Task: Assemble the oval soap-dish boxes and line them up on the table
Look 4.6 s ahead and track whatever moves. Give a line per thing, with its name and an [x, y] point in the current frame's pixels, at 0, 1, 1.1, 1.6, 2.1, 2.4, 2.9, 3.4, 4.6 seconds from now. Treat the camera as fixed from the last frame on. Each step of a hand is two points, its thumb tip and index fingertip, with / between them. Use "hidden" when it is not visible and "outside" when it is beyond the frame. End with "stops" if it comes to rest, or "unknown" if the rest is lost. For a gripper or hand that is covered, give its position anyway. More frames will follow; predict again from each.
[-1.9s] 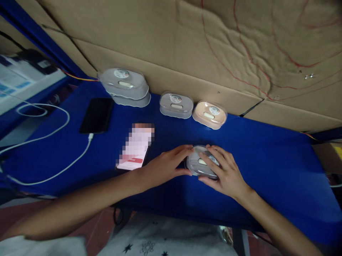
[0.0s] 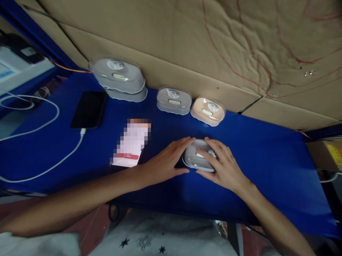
gray oval soap-dish body: [200, 156] [199, 160] [199, 161] [200, 159] [200, 160] [202, 159] [203, 160] [203, 161] [239, 124]
clear oval lid with sticker: [201, 154] [202, 157] [203, 159] [204, 157] [203, 157] [206, 157] [205, 158] [204, 158] [240, 120]
cream oval soap-dish insert: [199, 154] [200, 158] [202, 158] [201, 158] [204, 160] [204, 158] [203, 159] [202, 159] [238, 125]
gray oval soap-dish body: [174, 102] [174, 102] [174, 102] [174, 102] [174, 102] [174, 102] [174, 102] [174, 102] [183, 134]
clear oval lid with sticker: [174, 97] [174, 97] [174, 97] [174, 97] [174, 97] [174, 97] [174, 97] [174, 97] [184, 131]
left hand: [190, 169]/[196, 140] [189, 150]/[199, 146] [189, 150]/[199, 146] [188, 148]/[197, 147] [189, 148]/[196, 147] [191, 148]/[196, 144] [190, 148]/[194, 139] [191, 152]/[195, 141] [182, 146]/[196, 139]
right hand: [199, 169]/[197, 150] [201, 180]/[202, 159] [201, 178]/[199, 162] [201, 179]/[202, 154] [201, 179]/[200, 153] [207, 178]/[205, 151] [205, 177]/[206, 149] [203, 178]/[203, 149] [240, 133]/[243, 117]

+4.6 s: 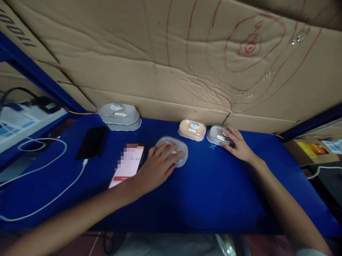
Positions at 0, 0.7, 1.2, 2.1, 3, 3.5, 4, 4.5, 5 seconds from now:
gray oval soap-dish body: [219, 137] [203, 133] stops
clear oval lid with sticker: [220, 134] [204, 130] stops
cream oval soap-dish insert: [220, 138] [203, 133] stops
gray oval soap-dish body: [172, 152] [196, 171] [191, 181] [190, 169] [198, 163] [188, 171] [186, 168] [188, 173] [186, 171]
clear oval lid with sticker: [173, 149] [198, 168] [198, 161] [202, 152] [202, 152] [202, 152] [207, 155] [188, 169] [188, 168]
cream oval soap-dish insert: hidden hidden [192, 179] [178, 177] [181, 172] [189, 170] [186, 167] [188, 172] [188, 170]
left hand: [172, 163]/[183, 154] [185, 183]/[190, 161] [185, 194]/[183, 155] [182, 183]/[181, 156] [175, 182]/[181, 156] [179, 170]/[184, 160] [176, 163]/[182, 160] [176, 163]/[183, 163] [174, 159]/[182, 160]
right hand: [222, 144]/[221, 131] [198, 191]/[196, 164] [201, 176]/[199, 159] [196, 186]/[191, 168] [202, 185]/[198, 165] [201, 185]/[195, 163] [214, 166]/[210, 149] [195, 192]/[191, 166] [196, 191]/[193, 164]

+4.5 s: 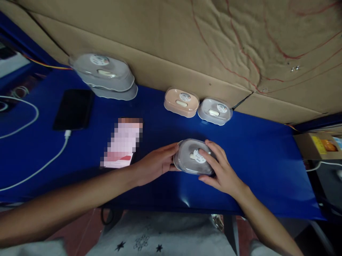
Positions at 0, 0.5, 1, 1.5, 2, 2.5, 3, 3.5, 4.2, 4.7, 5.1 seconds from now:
gray oval soap-dish body: [193, 158] [192, 156] [192, 157] [198, 160] [257, 138] [215, 115] stops
clear oval lid with sticker: [196, 155] [195, 153] [196, 154] [199, 158] [259, 135] [216, 112] stops
cream oval soap-dish insert: [194, 156] [193, 154] [194, 154] [196, 157] [257, 139] [214, 115] stops
peach oval soap-dish body: [181, 104] [181, 104] [181, 104] [181, 104] [185, 112] [196, 160] [192, 167] [190, 150] [187, 155] [191, 159] [197, 154]
clear oval lid with sticker: [182, 100] [182, 100] [182, 100] [182, 100] [185, 108] [198, 159] [209, 141] [212, 136] stops
cream oval soap-dish insert: [182, 104] [182, 104] [182, 104] [182, 104] [184, 122] [188, 142] [191, 165] [182, 166] [189, 153] [193, 158] [200, 154]
left hand: [181, 146]/[189, 147] [179, 142]/[188, 143] [180, 145]/[188, 143] [181, 150]/[192, 143] [182, 123]/[190, 114] [185, 172]/[201, 155] [181, 180]/[190, 141] [185, 163]/[178, 127] [176, 139]/[185, 137] [182, 176]/[188, 135] [186, 174]/[188, 136]
right hand: [199, 178]/[199, 151] [200, 176]/[202, 150] [200, 175]/[202, 152] [203, 177]/[204, 155] [259, 147]/[264, 134] [213, 143]/[220, 119] [207, 153]/[205, 136] [199, 169]/[195, 150] [194, 171]/[181, 163] [190, 181]/[194, 148] [198, 179]/[201, 144]

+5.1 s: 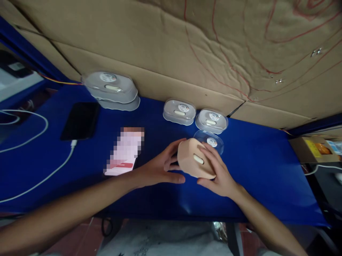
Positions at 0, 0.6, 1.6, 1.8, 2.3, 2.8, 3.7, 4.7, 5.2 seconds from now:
gray oval soap-dish body: [179, 114] [179, 114] [179, 114] [179, 114] [183, 115] [192, 165] [187, 162] [188, 156] [183, 156]
clear oval lid with sticker: [180, 110] [180, 110] [180, 110] [180, 110] [185, 111] [196, 164] [209, 138] stops
cream oval soap-dish insert: [180, 113] [180, 113] [180, 113] [180, 113] [182, 114] [184, 129] [188, 160] [165, 154] [183, 155]
peach oval soap-dish body: [196, 159] [191, 160] [190, 163] [195, 169] [251, 142] [230, 125] [225, 120] stops
clear oval lid with sticker: [209, 142] [209, 142] [196, 163] [199, 168] [251, 139] [231, 122] [226, 117] stops
cream oval soap-dish insert: [198, 159] [192, 159] [193, 163] [198, 168] [252, 144] [231, 127] [224, 121] stops
left hand: [186, 179]/[187, 142] [184, 163]/[183, 145] [184, 185]/[186, 146] [188, 187]/[191, 148] [178, 125]/[184, 108] [181, 175]/[196, 165] [184, 177]/[182, 141] [170, 136]/[184, 143] [176, 145]/[180, 143]
right hand: [198, 184]/[199, 150] [205, 178]/[200, 147] [193, 188]/[197, 158] [197, 188]/[199, 157] [250, 152]/[253, 138] [228, 134]/[233, 119] [199, 171]/[195, 150] [193, 177]/[189, 158] [202, 164]/[203, 139]

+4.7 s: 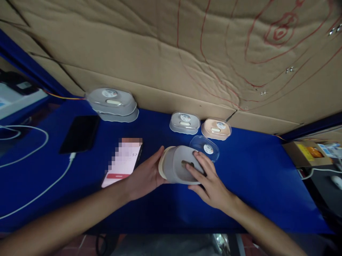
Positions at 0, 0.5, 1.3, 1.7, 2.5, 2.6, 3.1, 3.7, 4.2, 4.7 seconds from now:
gray oval soap-dish body: [184, 165] [180, 165] [181, 169] [187, 173] [237, 137] [227, 134] [211, 130] stops
clear oval lid with sticker: [205, 148] [202, 147] [184, 166] [190, 170] [237, 135] [228, 131] [212, 127] stops
cream oval soap-dish insert: [162, 164] [180, 164] [183, 167] [188, 172] [238, 138] [228, 136] [211, 130] stops
gray oval soap-dish body: [185, 124] [185, 124] [185, 124] [185, 124] [188, 147] [188, 158] [188, 170] [184, 168] [209, 145] [185, 163]
clear oval lid with sticker: [185, 120] [185, 120] [185, 120] [185, 120] [189, 144] [189, 156] [193, 163] [205, 149] stops
cream oval soap-dish insert: [185, 124] [185, 124] [185, 124] [185, 124] [188, 146] [188, 158] [188, 170] [185, 168] [178, 168] [163, 168]
left hand: [167, 146]/[181, 152] [173, 155]/[177, 152] [170, 152]/[184, 157] [177, 157]/[181, 158] [176, 156]/[184, 145] [175, 167]/[184, 153] [179, 184]/[180, 149] [183, 184]/[178, 148] [176, 161]/[176, 150] [168, 148]/[178, 150]
right hand: [190, 186]/[186, 166] [199, 173]/[199, 147] [188, 188]/[187, 163] [192, 188]/[192, 163] [240, 145]/[241, 132] [230, 142]/[231, 128] [193, 177]/[192, 155] [190, 191]/[185, 167] [223, 153]/[204, 147] [196, 185]/[190, 165]

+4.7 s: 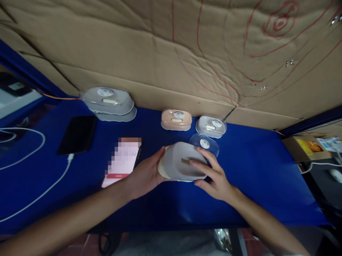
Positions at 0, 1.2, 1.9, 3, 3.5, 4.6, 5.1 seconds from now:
gray oval soap-dish body: [185, 161] [176, 160] [181, 164] [183, 168] [182, 166] [246, 140] [231, 129]
clear oval lid with sticker: [205, 145] [201, 144] [185, 161] [186, 166] [184, 163] [247, 137] [232, 127]
cream oval soap-dish insert: [163, 166] [176, 159] [183, 164] [185, 166] [184, 164] hidden [231, 130]
left hand: [168, 146]/[177, 149] [164, 150]/[174, 147] [170, 154]/[178, 148] [174, 157]/[181, 148] [173, 156]/[180, 147] unknown
right hand: [196, 183]/[190, 163] [202, 158]/[204, 139] [188, 185]/[190, 156] [189, 186]/[188, 165] [188, 184]/[189, 160] [248, 149]/[253, 136] [234, 137]/[236, 125]

